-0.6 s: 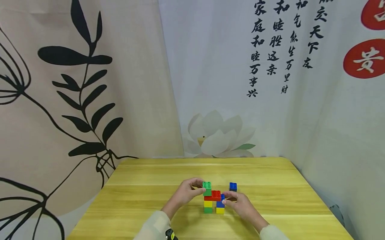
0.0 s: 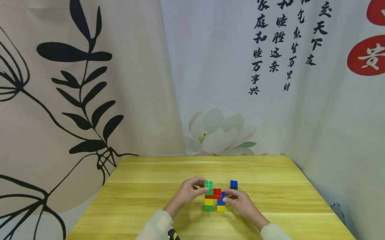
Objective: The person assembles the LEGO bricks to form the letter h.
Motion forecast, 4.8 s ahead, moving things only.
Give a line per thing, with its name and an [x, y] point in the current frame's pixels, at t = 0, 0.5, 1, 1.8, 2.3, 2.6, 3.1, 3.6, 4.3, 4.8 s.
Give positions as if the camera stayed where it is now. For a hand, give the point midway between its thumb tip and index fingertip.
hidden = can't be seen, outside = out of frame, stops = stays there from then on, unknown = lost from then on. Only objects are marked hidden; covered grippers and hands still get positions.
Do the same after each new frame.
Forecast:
blue square LEGO brick: [234, 185] [234, 185] [234, 185] [234, 186] [233, 188] [230, 182] [217, 175] [209, 180] stops
right hand: [219, 195] [219, 195] [222, 192] [233, 184] [232, 186] [229, 180] [215, 173] [206, 178] [206, 180] [209, 181]

